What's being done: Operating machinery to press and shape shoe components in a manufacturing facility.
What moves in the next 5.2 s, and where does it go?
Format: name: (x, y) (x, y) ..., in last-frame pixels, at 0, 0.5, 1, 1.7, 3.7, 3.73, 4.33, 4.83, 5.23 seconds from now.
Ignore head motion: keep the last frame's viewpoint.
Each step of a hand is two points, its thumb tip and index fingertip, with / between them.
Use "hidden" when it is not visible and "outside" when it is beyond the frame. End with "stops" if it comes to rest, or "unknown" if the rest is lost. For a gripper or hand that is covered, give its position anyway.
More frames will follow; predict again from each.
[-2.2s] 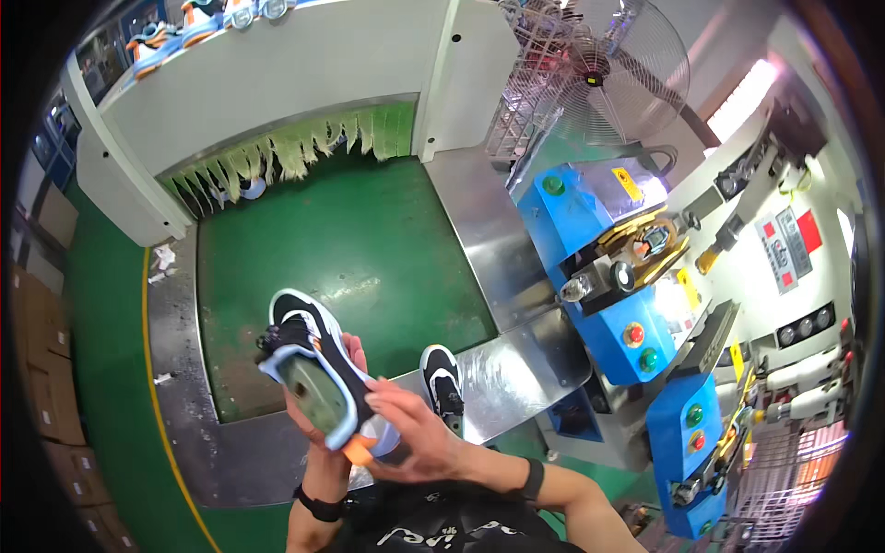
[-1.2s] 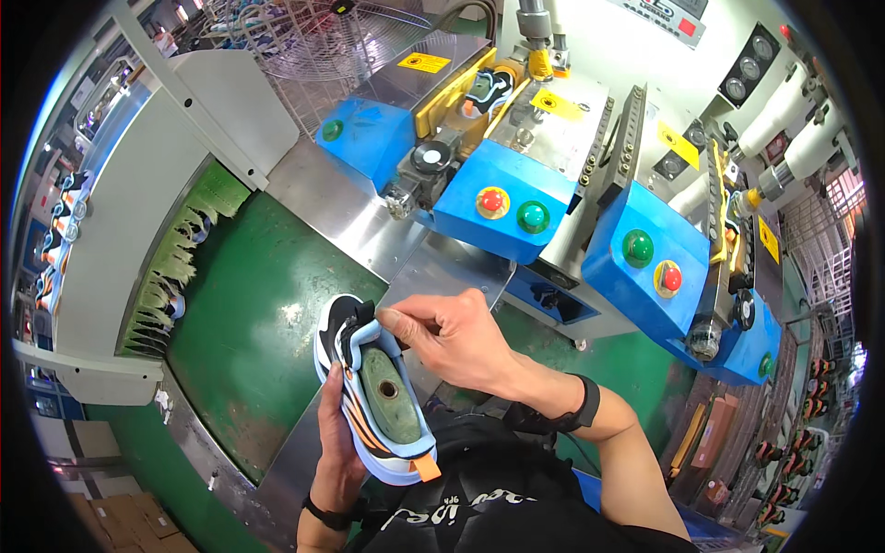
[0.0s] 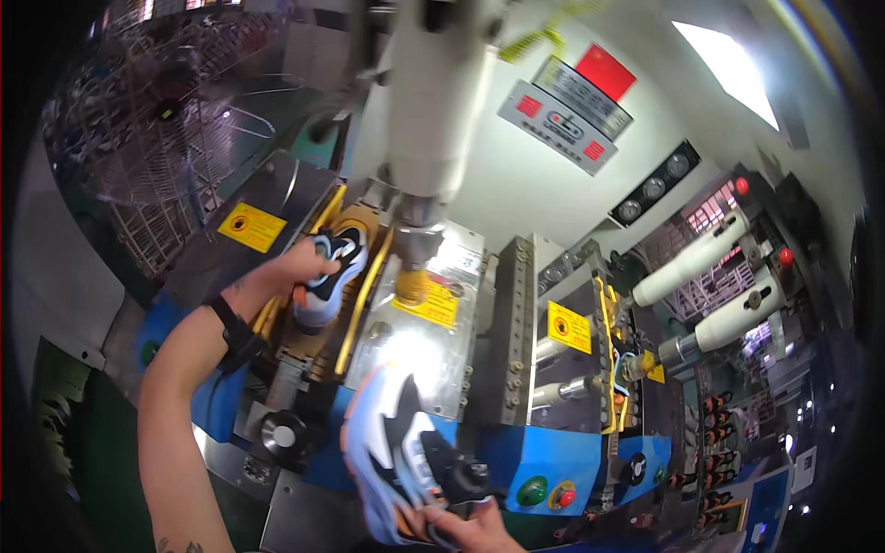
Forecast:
black, white and blue sneaker: (408, 463) (333, 273) (338, 277) (266, 270) stops
black, white and blue sneaker: (332, 274) (160, 444) (293, 521) (295, 508) outside outside hidden hidden hidden
left hand: (339, 266)/(335, 256) (161, 485)/(162, 467) (295, 538)/(291, 541) (319, 541)/(282, 515) outside outside unknown
right hand: (426, 506)/(426, 493) (338, 259)/(350, 265) (335, 272)/(359, 262) (310, 367)/(319, 314) outside outside unknown

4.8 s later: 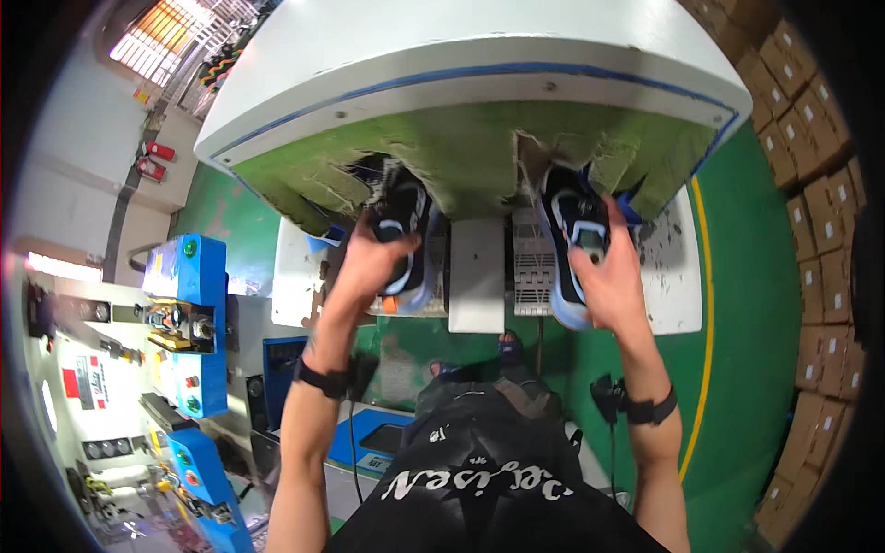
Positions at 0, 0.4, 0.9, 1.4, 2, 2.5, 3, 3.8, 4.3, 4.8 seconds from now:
black, white and blue sneaker: (574, 242) (548, 237) hidden hidden hidden hidden hidden hidden hidden hidden
black, white and blue sneaker: (149, 301) (149, 301) (149, 301) (149, 301) (149, 301) (149, 301) (149, 301) (172, 291) (177, 362) (295, 433)
black, white and blue sneaker: hidden hidden outside outside outside (291, 526) (198, 418) (198, 221) (159, 284) (174, 293)
left hand: (416, 235)/(393, 207) (412, 379)/(391, 346) (394, 462)/(382, 457) outside (471, 546)/outside (361, 549)/outside (213, 434)/(218, 439) (173, 285)/(169, 295) (180, 372)/(188, 382) (290, 424)/(304, 425)
right hand: (578, 252)/(609, 204) (432, 363)/(416, 347) (332, 462)/(327, 456) outside outside (289, 507)/(287, 494) (210, 407)/(222, 413) (217, 206)/(220, 205) (154, 282)/(163, 282) (180, 294)/(179, 281)

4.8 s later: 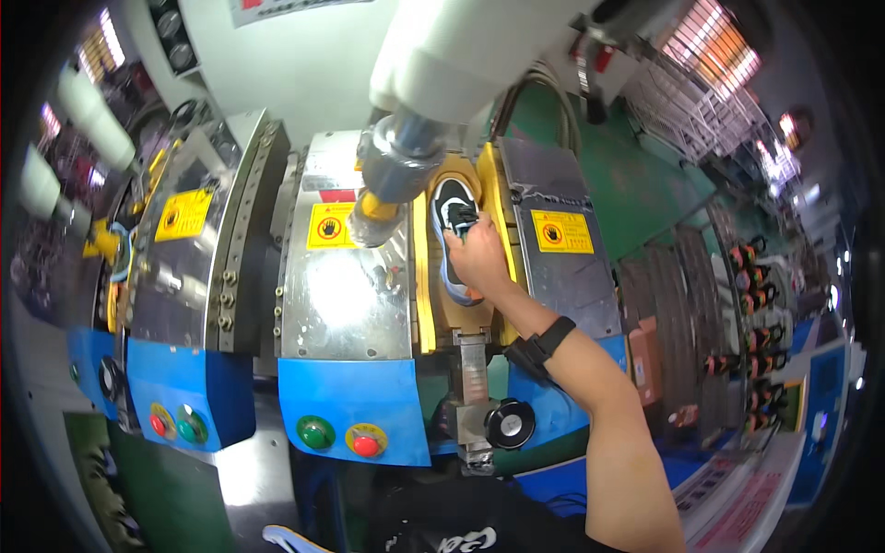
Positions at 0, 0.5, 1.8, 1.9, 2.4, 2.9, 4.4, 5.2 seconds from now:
black, white and blue sneaker: (293, 542) (299, 513) outside outside (247, 536) stops
black, white and blue sneaker: hidden hidden (108, 467) (108, 467) (108, 467) (107, 470) (219, 549) (176, 385)
left hand: (306, 549)/(306, 540) (288, 515)/(294, 509) outside outside (224, 552)/(217, 547) outside (234, 543)/(220, 510) (130, 249)/(141, 237)
right hand: (450, 236)/(477, 222) (297, 455)/(267, 410) outside outside/(252, 536) (214, 539)/(210, 527) (112, 464)/(103, 460) outside/(240, 523) (195, 413)/(212, 385)

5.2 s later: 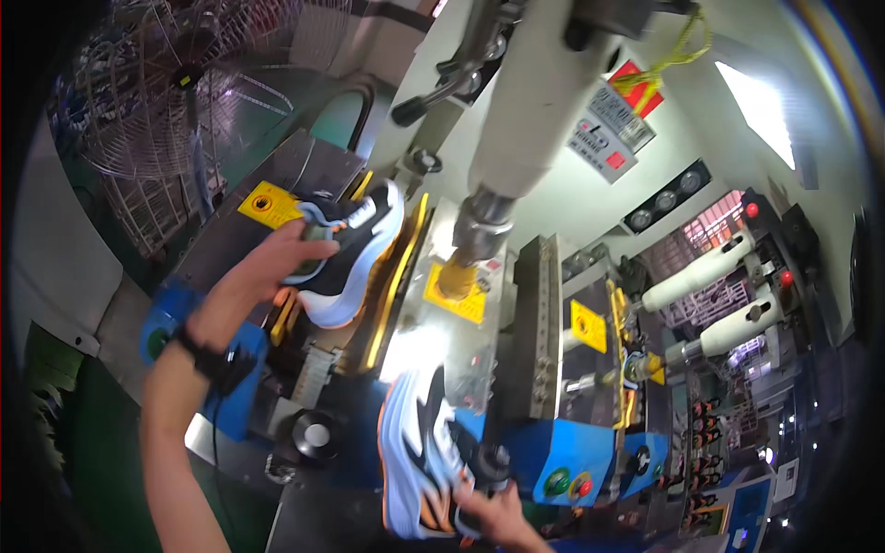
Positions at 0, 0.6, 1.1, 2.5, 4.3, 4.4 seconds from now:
black, white and blue sneaker: (346, 253) (186, 486) (216, 487) outside hidden hidden
black, white and blue sneaker: (431, 456) (358, 259) (355, 265) (432, 328) hidden hidden
left hand: (335, 248)/(335, 236) (196, 517)/(193, 503) (203, 520)/(210, 507) outside unknown
right hand: (452, 484)/(459, 456) (355, 236)/(376, 238) (357, 257)/(387, 241) outside/(381, 541) unknown

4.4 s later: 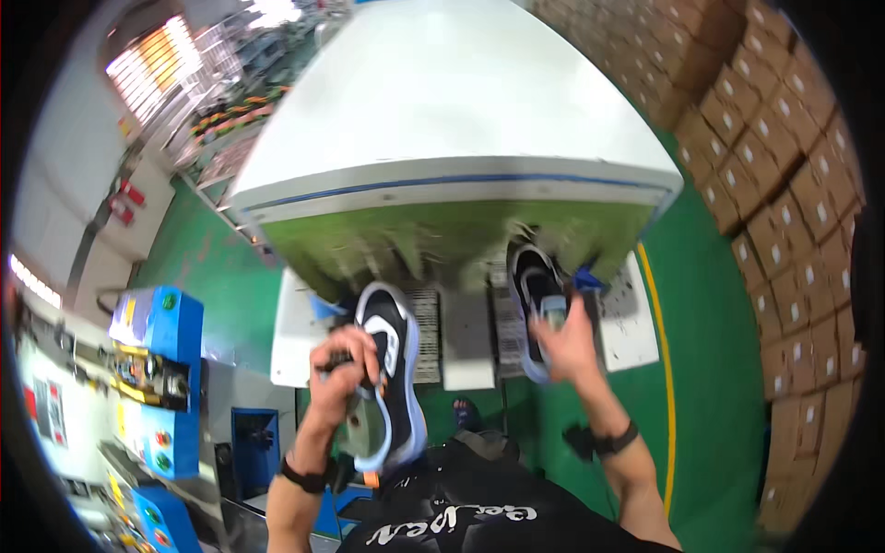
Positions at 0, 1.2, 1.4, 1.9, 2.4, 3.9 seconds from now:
black, white and blue sneaker: hidden outside outside outside outside (195, 287)
left hand: (354, 374)/(357, 364) (326, 547)/(317, 542) outside outside outside (142, 336)/(138, 346)
right hand: (535, 325)/(559, 288) (304, 546)/(293, 545) outside outside outside (219, 270)/(224, 267)

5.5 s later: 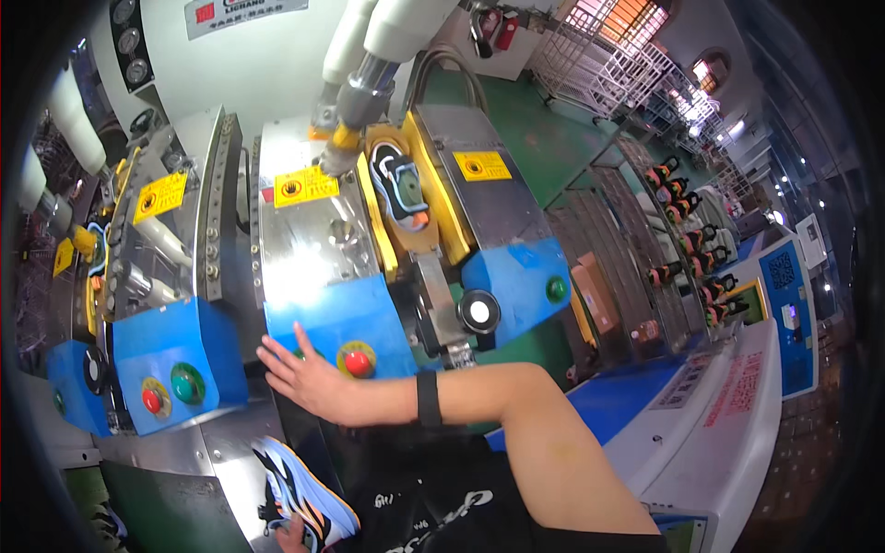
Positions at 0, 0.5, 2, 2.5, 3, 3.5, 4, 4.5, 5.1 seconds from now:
black, white and blue sneaker: (304, 498) (320, 545) (729, 552) hidden hidden hidden hidden hidden hidden
black, white and blue sneaker: hidden (118, 526) (118, 526) (118, 526) (118, 526) (111, 502) outside outside (238, 540)
left hand: (294, 518)/(296, 512) outside outside outside outside outside outside outside outside/(246, 538)
right hand: (306, 403)/(264, 371) (310, 521)/(318, 536) outside outside outside (104, 495)/(95, 490) outside outside outside/(268, 546)

